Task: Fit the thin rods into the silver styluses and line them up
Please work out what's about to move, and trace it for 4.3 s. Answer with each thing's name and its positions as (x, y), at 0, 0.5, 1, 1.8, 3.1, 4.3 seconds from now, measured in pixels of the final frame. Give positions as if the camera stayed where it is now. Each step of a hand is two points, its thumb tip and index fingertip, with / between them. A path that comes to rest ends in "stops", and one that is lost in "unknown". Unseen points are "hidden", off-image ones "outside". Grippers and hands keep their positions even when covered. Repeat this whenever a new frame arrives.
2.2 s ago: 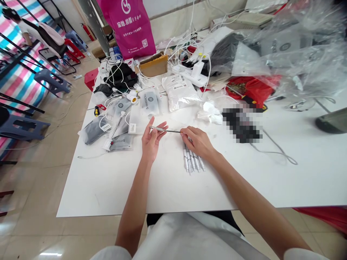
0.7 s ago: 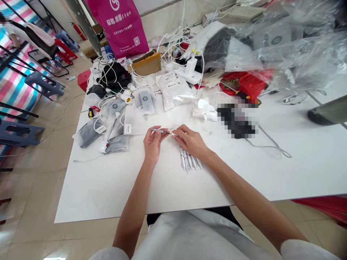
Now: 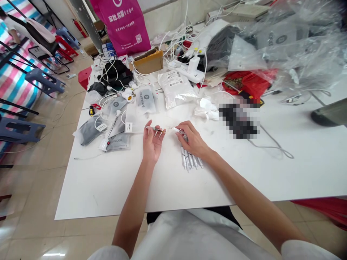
silver-grey stylus front section: (153, 129) (155, 128) (162, 130) (164, 131) (160, 130) (147, 127)
white stylus barrel: (177, 130) (180, 131) (182, 132) (184, 126) (186, 129) (151, 167)
thin dark rod: (162, 131) (163, 133) (170, 135) (171, 135) (167, 134) (153, 129)
left hand: (151, 126)/(152, 121) (157, 127)/(158, 123) (164, 129)/(165, 125) (166, 129)/(168, 127) (159, 128)/(161, 125) (146, 126)/(148, 122)
right hand: (178, 135)/(175, 130) (177, 131)/(179, 131) (177, 132)/(180, 129) (182, 127)/(185, 122) (186, 125)/(183, 126) (151, 174)/(152, 173)

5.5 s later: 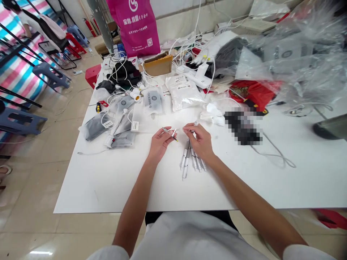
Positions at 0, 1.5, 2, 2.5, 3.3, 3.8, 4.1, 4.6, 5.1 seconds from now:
silver-grey stylus front section: (167, 131) (170, 135) (170, 136) (166, 130) (156, 127) (157, 127) (157, 125) (161, 128) (156, 128)
white stylus barrel: (192, 129) (179, 136) (178, 138) (182, 132) (181, 133) (180, 136) (181, 135) (184, 133) (198, 123)
thin dark rod: (173, 137) (172, 146) (172, 146) (172, 138) (165, 130) (167, 131) (169, 130) (171, 131) (169, 129)
left hand: (172, 132)/(171, 128) (175, 138)/(177, 135) (176, 138)/(176, 136) (169, 131)/(169, 129) (161, 126)/(158, 124) (164, 127)/(161, 121) (167, 128)/(168, 127) (168, 128)/(169, 129) (163, 126)/(164, 127)
right hand: (186, 130)/(182, 130) (180, 137)/(177, 138) (178, 139)/(176, 138) (182, 133)/(181, 133) (180, 134)/(179, 134) (177, 137)/(177, 137) (178, 135)/(179, 136) (181, 135)/(180, 133) (196, 123)/(200, 116)

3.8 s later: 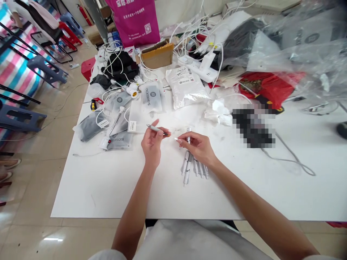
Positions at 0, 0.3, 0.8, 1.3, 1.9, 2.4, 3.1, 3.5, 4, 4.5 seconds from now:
silver-grey stylus front section: (155, 129) (155, 127) (160, 130) (155, 130) (153, 130) (154, 130) (181, 154) (182, 155) (179, 158) (167, 149)
white stylus barrel: (182, 139) (182, 138) (186, 137) (202, 126) (196, 131) (196, 131) (192, 134) (193, 130) (216, 162) (201, 151)
left hand: (163, 130)/(160, 122) (167, 130)/(168, 128) (167, 130)/(169, 131) (162, 128)/(164, 129) (162, 129)/(164, 129) (163, 129)/(165, 130) (183, 156)/(178, 164) (183, 161)/(181, 165) (183, 165)/(181, 168) (183, 156)/(185, 155)
right hand: (178, 141)/(178, 140) (179, 139)/(180, 139) (182, 139)/(182, 136) (201, 126)/(204, 116) (192, 130)/(198, 128) (191, 131)/(197, 129) (191, 137)/(191, 136) (190, 133)/(190, 136) (216, 153)/(209, 153) (189, 154)/(186, 150)

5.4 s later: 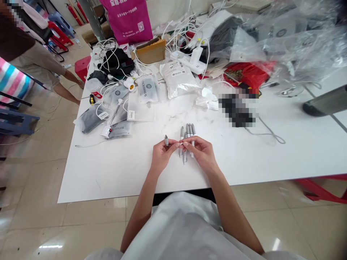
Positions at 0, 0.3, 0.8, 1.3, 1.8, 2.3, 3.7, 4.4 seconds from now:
silver-grey stylus front section: (166, 141) (173, 148) (161, 137) (142, 137) (151, 146) (169, 138) (151, 130) (155, 130)
white stylus barrel: (191, 147) (196, 156) (197, 157) (203, 152) (240, 137) (199, 145) (186, 146) (183, 145)
left hand: (180, 143)/(179, 144) (185, 151)/(182, 152) (167, 136)/(179, 138) (149, 140)/(149, 139) (154, 150)/(154, 152) (182, 144)/(179, 144) (154, 128)/(166, 126) (165, 132)/(174, 130)
right hand: (185, 143)/(183, 142) (187, 156)/(186, 154) (188, 156)/(188, 155) (194, 149)/(194, 148) (244, 127)/(240, 129) (188, 146)/(188, 144) (179, 146)/(178, 147) (179, 144)/(175, 145)

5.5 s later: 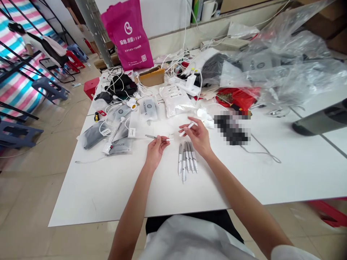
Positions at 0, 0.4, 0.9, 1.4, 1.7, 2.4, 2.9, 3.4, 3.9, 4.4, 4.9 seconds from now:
silver-grey stylus front section: (151, 136) (151, 136) (148, 136) (150, 136) (147, 133) (120, 165) (123, 175) (103, 186) (112, 198) (156, 157) (159, 154)
white stylus barrel: (188, 129) (182, 134) (183, 134) (179, 137) (183, 134) (170, 135) (167, 132) (186, 137) (186, 139) stops
left hand: (160, 135)/(165, 139) (160, 135)/(166, 138) (158, 135)/(164, 138) (159, 134)/(164, 138) (153, 134)/(154, 145) (132, 169)/(124, 177) (130, 177)/(125, 185) (122, 189)/(110, 197) (121, 197)/(117, 204) (158, 163)/(154, 165) (165, 163)/(159, 165)
right hand: (185, 127)/(186, 120) (179, 133)/(184, 132) (180, 132)/(185, 132) (176, 135)/(179, 136) (182, 130)/(182, 129) (170, 137)/(173, 138) (167, 134)/(169, 135) (178, 133)/(181, 136) (177, 135)/(180, 138) stops

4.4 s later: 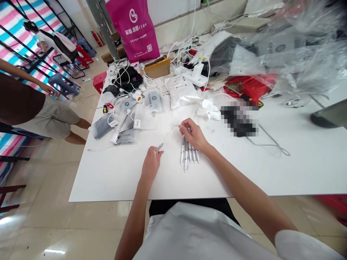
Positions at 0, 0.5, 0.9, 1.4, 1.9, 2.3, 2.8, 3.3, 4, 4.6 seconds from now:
silver-grey stylus front section: (160, 147) (162, 144) (167, 137) (157, 121) stops
white stylus barrel: (187, 129) (186, 129) (187, 128) (192, 120) (191, 121) (189, 125) (188, 126) (186, 129) stops
left hand: (161, 153)/(158, 154) (168, 153)/(162, 154) (173, 145)/(167, 148) (176, 129)/(163, 133) (175, 129)/(163, 135) stops
right hand: (179, 126)/(182, 129) (179, 126)/(182, 130) (180, 125)/(182, 128) (188, 117)/(188, 121) (187, 117)/(185, 120) (182, 122)/(183, 125) (179, 124)/(181, 127) (177, 130)/(176, 131) stops

